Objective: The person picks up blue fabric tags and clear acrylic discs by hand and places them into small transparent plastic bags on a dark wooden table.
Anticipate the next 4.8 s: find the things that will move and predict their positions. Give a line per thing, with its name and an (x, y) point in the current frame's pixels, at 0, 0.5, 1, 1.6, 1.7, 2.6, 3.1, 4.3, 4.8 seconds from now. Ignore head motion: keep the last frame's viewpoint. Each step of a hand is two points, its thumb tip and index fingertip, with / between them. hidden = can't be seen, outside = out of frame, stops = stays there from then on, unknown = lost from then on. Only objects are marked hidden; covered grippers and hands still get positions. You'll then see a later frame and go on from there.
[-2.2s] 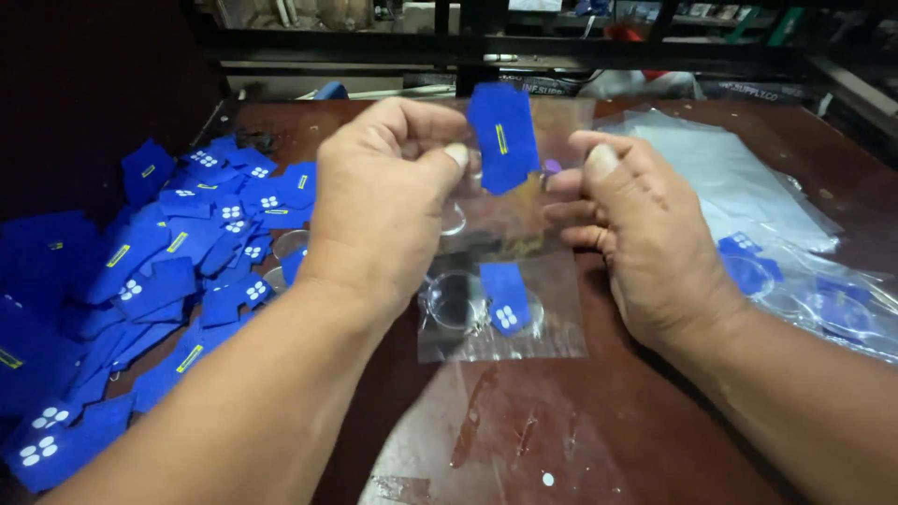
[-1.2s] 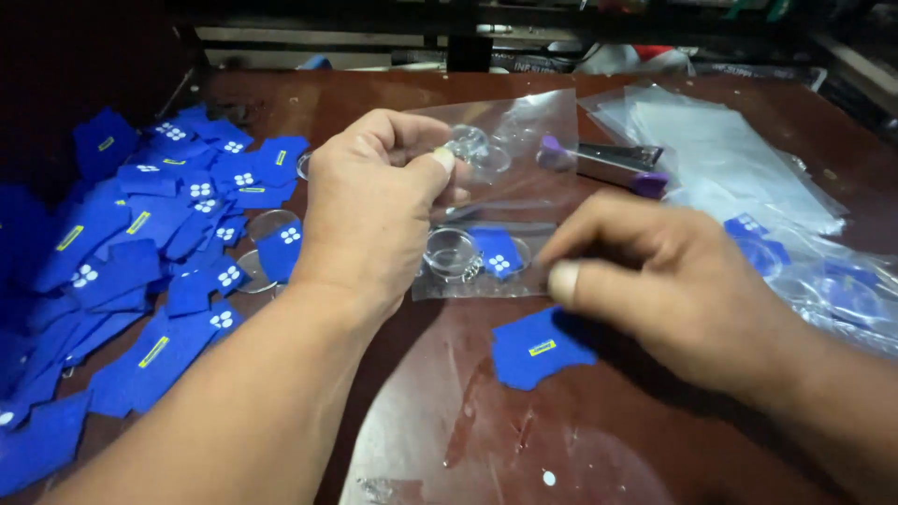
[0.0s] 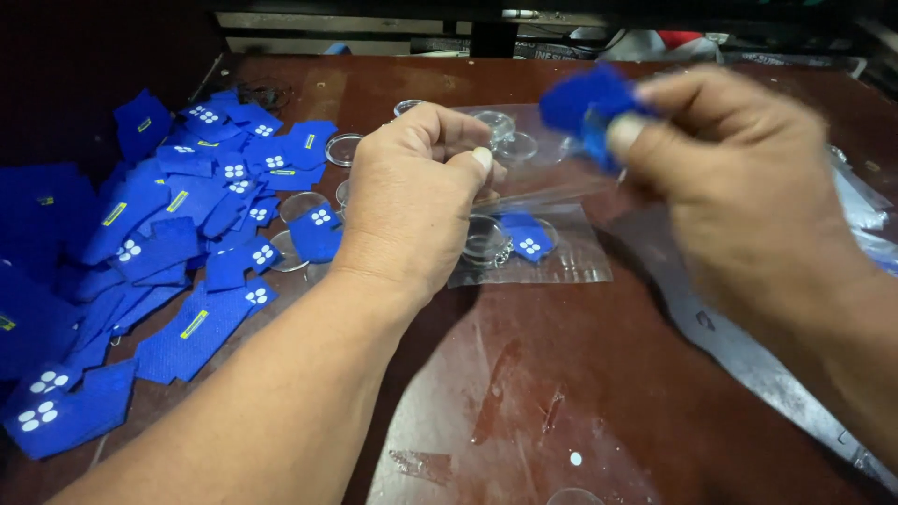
blue fabric tag with yellow label: (592, 109) (568, 63) (560, 110) (570, 101) (569, 101) (562, 75) (556, 89) (559, 106) (554, 124)
clear plastic bag containing keyring, discs and dotted blue tag: (530, 203) (534, 203) (530, 203) (535, 213) (535, 213) (539, 218) stops
left hand: (481, 159)/(495, 143) (491, 157)/(500, 151) (493, 156)/(497, 153) (499, 142)/(501, 168) (495, 136)/(491, 167) (496, 148)/(493, 185) (505, 133)/(502, 182) (502, 144)/(496, 190) (499, 140)/(493, 186)
right hand: (608, 134)/(610, 117) (583, 61)/(589, 72) (565, 109)/(583, 108) (569, 102)/(589, 96) (567, 102)/(587, 97) (572, 74)/(591, 76) (549, 113)/(557, 94) (574, 103)/(575, 117) (569, 114)/(569, 140)

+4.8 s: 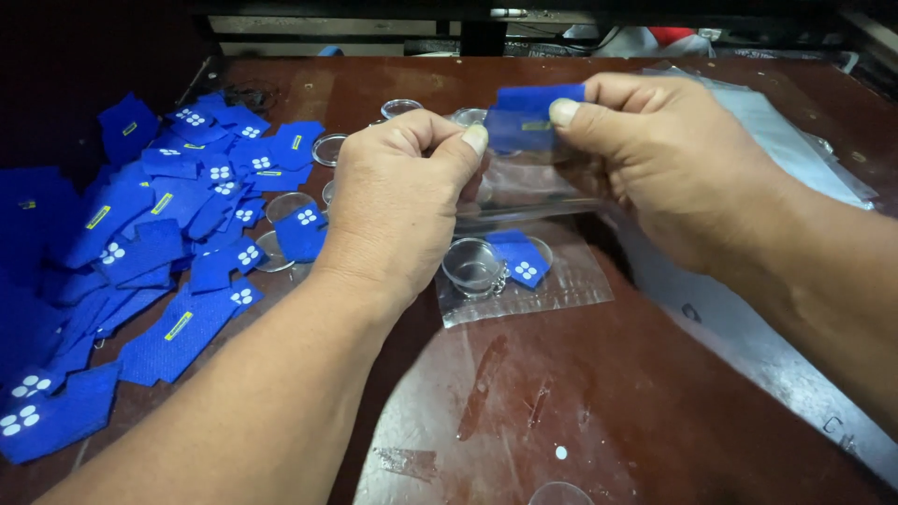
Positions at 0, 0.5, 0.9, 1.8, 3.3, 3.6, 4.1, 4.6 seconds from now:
blue fabric tag with yellow label: (535, 119) (501, 163) (501, 163) (527, 182) (579, 145) (579, 140) (585, 138) (596, 126)
clear plastic bag containing keyring, discs and dotted blue tag: (523, 215) (525, 216) (508, 221) (504, 224) (525, 220) stops
left hand: (480, 136)/(475, 182) (479, 132)/(473, 171) (474, 131)/(470, 167) (472, 128)/(468, 165) (482, 141)/(479, 178) (483, 149)/(487, 169) (480, 160)/(488, 175) (482, 163)/(487, 174)
right hand: (550, 110)/(551, 135) (622, 79)/(577, 116) (532, 188)/(524, 190) (546, 196)/(561, 192) (582, 152)/(568, 147) (595, 147)/(591, 141) (595, 146)/(588, 135) (608, 133)/(596, 118)

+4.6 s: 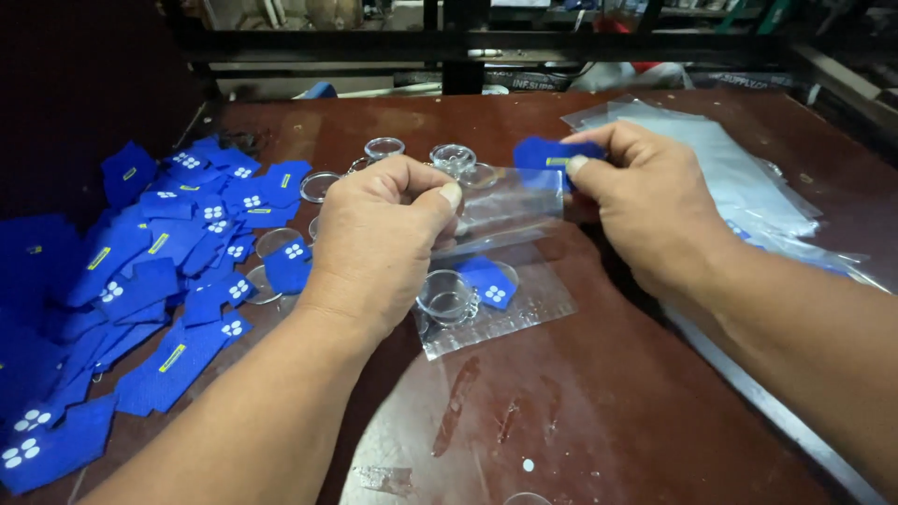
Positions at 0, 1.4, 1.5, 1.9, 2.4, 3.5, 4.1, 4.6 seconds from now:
blue fabric tag with yellow label: (554, 163) (500, 157) (496, 157) (494, 203) (473, 227) (492, 232) (526, 194) (549, 151)
left hand: (451, 199)/(456, 209) (451, 193)/(453, 205) (451, 192)/(453, 204) (451, 188)/(452, 198) (444, 185)/(445, 197) (440, 185)/(441, 197) (444, 186)/(446, 200) (450, 188)/(448, 200)
right hand: (568, 168)/(556, 155) (512, 169)/(513, 167) (519, 152)/(509, 154) (559, 128)/(528, 155) (491, 239)/(468, 211) (510, 226)/(510, 218) (553, 187)/(555, 195) (554, 142)/(565, 143)

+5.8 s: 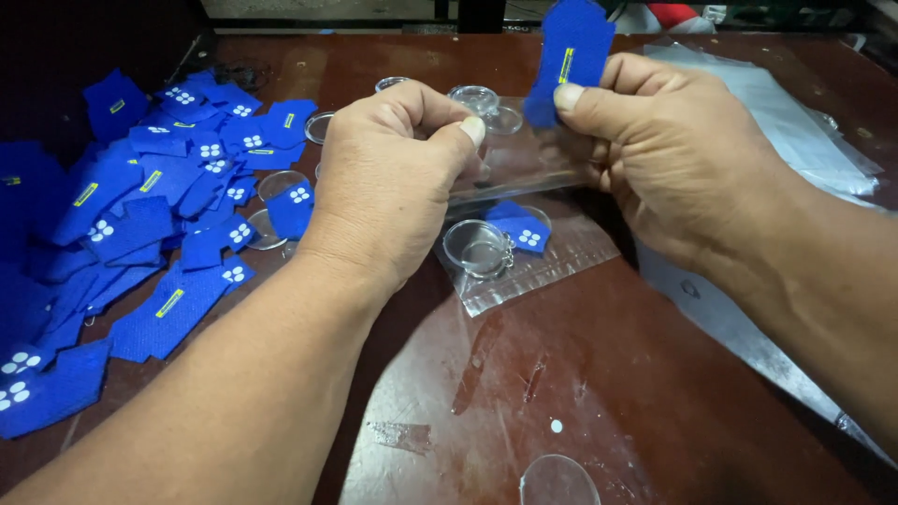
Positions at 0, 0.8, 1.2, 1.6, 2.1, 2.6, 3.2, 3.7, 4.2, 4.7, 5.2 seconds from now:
blue fabric tag with yellow label: (567, 63) (546, 87) (517, 84) (520, 149) (497, 178) (498, 181) (498, 181) (498, 181) (498, 181) (498, 181) (537, 187)
clear plastic bag containing keyring, discs and dotted blue tag: (522, 199) (524, 197) (522, 196) (521, 196) (506, 205) (513, 203) (513, 188) (534, 152) (550, 193) (511, 190) (514, 189)
left hand: (474, 129)/(479, 142) (476, 127)/(480, 135) (476, 131)/(478, 134) (479, 128)/(480, 131) (469, 124)/(471, 132) (475, 118)/(474, 128) (476, 107)/(472, 113) (450, 46)/(443, 99) (507, 126)/(500, 121) (470, 110)/(457, 117) (471, 108)/(466, 118)
right hand: (554, 93)/(548, 93) (541, 96)/(522, 119) (559, 69)/(550, 31) (551, 86)/(537, 82) (535, 183)/(525, 167) (588, 151)/(540, 134) (570, 73)/(584, 87) (580, 60)/(605, 65) (590, 103)/(601, 103) (556, 223)/(514, 187) (568, 201)/(561, 193)

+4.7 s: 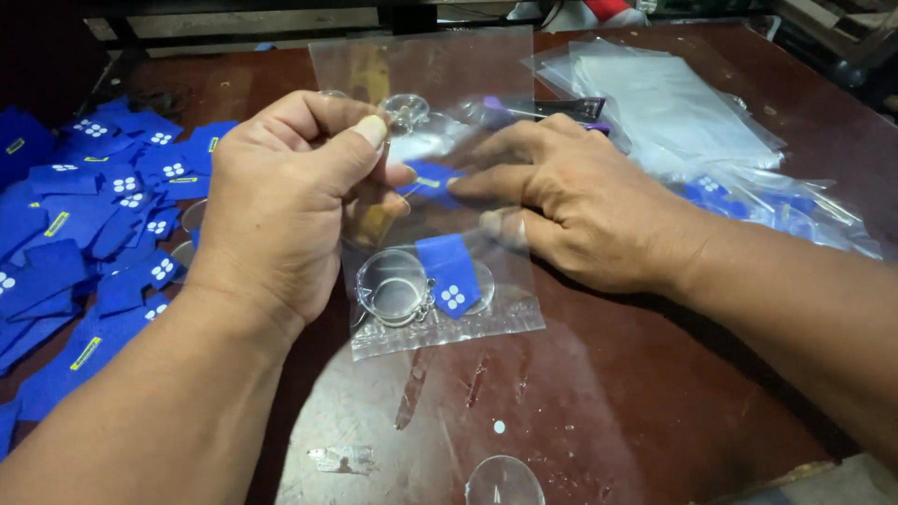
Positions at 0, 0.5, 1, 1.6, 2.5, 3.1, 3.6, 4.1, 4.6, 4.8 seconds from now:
blue fabric tag with yellow label: (429, 182) (468, 189) (503, 156) (511, 176) (529, 166) (535, 157) (531, 160) (544, 104) (490, 29) (478, 49)
left hand: (383, 121)/(370, 129) (384, 118)/(379, 129) (390, 124)/(382, 134) (392, 136)/(391, 133) (383, 143)/(377, 127) (382, 128)/(372, 107) (372, 131)/(375, 125) (397, 142)/(396, 136) (398, 140)/(397, 148) (400, 139)/(396, 151)
right hand: (486, 224)/(444, 191) (498, 200)/(491, 193) (536, 158)/(528, 158) (534, 167)/(506, 165) (548, 167)/(526, 152) (548, 163)/(549, 149) (545, 163)/(534, 158) (558, 93)/(556, 94) (509, 33)/(497, 31) (495, 51)/(499, 54)

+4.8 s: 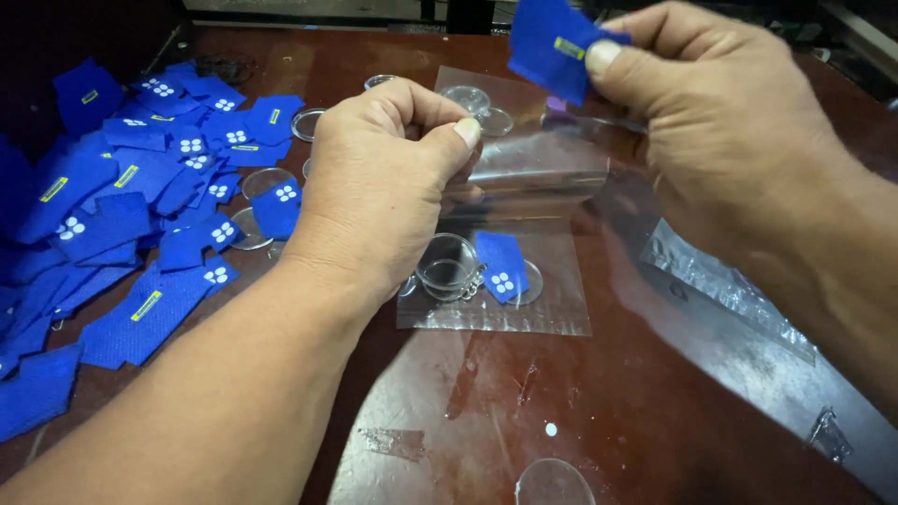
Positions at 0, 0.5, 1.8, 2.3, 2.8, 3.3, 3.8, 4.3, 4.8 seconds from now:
blue fabric tag with yellow label: (564, 48) (555, 83) (568, 65) (559, 61) (571, 27) (544, 56) (560, 70) (550, 60) (593, 139)
right hand: (584, 50)/(590, 53) (569, 96)/(581, 84) (571, 102)/(584, 91) (564, 93)/(578, 91) (568, 67)/(586, 51) (550, 96)/(572, 89) (556, 102)/(570, 107) (551, 96)/(568, 101) (556, 72)/(538, 80)

